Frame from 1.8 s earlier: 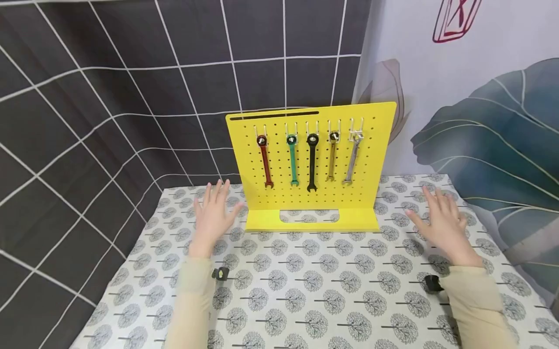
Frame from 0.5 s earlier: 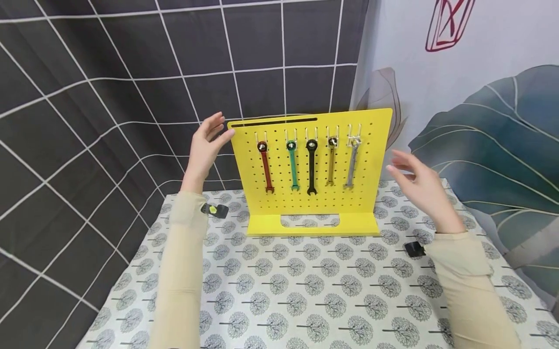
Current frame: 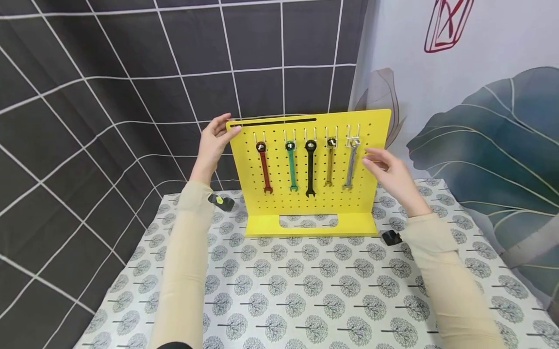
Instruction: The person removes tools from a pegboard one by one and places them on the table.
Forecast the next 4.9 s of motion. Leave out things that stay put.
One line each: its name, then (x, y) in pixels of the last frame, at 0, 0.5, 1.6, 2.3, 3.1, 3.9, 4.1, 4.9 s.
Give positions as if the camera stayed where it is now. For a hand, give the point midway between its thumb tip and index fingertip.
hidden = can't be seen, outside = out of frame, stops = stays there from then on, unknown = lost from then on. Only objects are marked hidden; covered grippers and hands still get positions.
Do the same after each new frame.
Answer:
silver wrench: (351, 165) (351, 166) (351, 170) (355, 168) (392, 166) (414, 182) (413, 190) (405, 213)
right hand: (370, 154) (360, 155) (357, 158) (361, 157) (399, 157) (420, 168) (418, 175) (409, 196)

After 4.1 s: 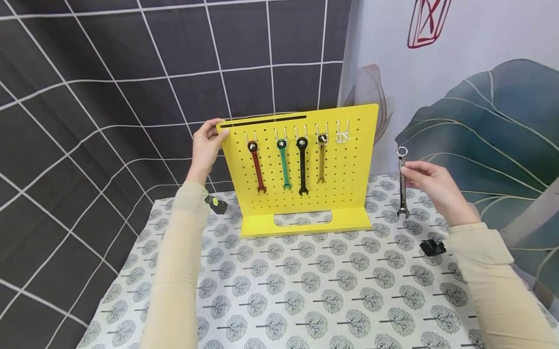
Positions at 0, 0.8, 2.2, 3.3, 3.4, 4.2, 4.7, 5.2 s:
silver wrench: (403, 182) (396, 205) (389, 222) (387, 227) stops
right hand: (406, 167) (399, 188) (391, 206) (386, 217) (386, 217) (388, 218) (387, 218) (384, 204)

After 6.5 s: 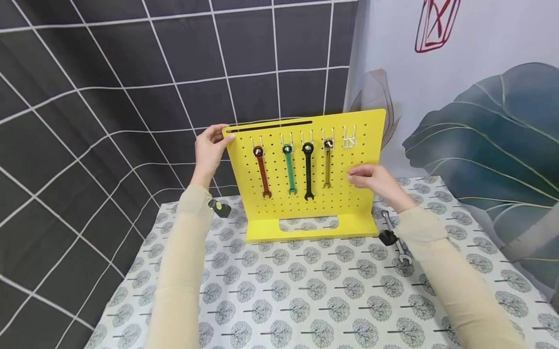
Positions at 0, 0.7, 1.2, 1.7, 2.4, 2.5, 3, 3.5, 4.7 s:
gold wrench: (328, 164) (328, 164) (328, 164) (323, 164) (328, 166) (329, 167) (330, 169) (333, 168) (342, 170)
right hand: (353, 175) (342, 165) (337, 165) (328, 163) (331, 161) (331, 161) (334, 163) (335, 162) (344, 164)

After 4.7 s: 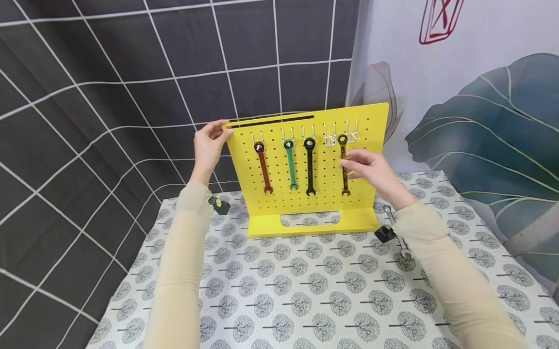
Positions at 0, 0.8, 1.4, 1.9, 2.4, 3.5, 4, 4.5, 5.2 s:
gold wrench: (344, 166) (393, 162) (424, 169) (428, 188) (421, 206) (412, 223) (411, 226) (411, 230) (410, 232)
right hand: (346, 160) (396, 158) (429, 165) (430, 180) (422, 198) (413, 214) (412, 215) (411, 222) (410, 225)

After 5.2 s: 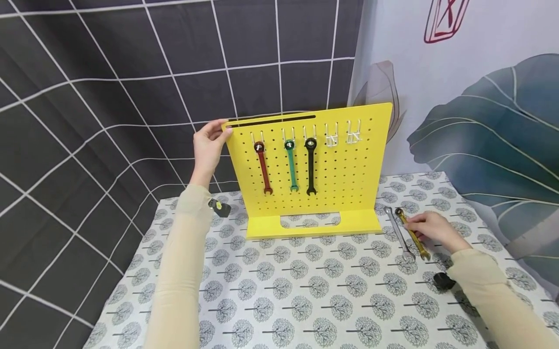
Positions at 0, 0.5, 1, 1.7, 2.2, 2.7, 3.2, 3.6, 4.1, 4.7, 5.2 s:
right hand: (411, 227) (412, 228) (411, 228) (411, 226) (404, 215) (391, 207) (379, 197) (368, 189) (355, 181) (339, 173) (329, 169)

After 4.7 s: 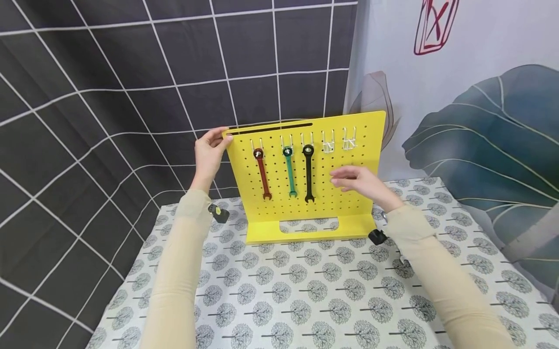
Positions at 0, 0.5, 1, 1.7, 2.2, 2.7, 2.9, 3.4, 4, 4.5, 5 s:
black wrench: (308, 174) (308, 174) (308, 174) (309, 173) (309, 174) (309, 176) (309, 177) (311, 176) (321, 174) (334, 171) (344, 168)
right hand: (336, 178) (326, 173) (319, 172) (312, 167) (311, 169) (311, 169) (310, 170) (311, 169) (323, 168) (335, 165) (346, 161)

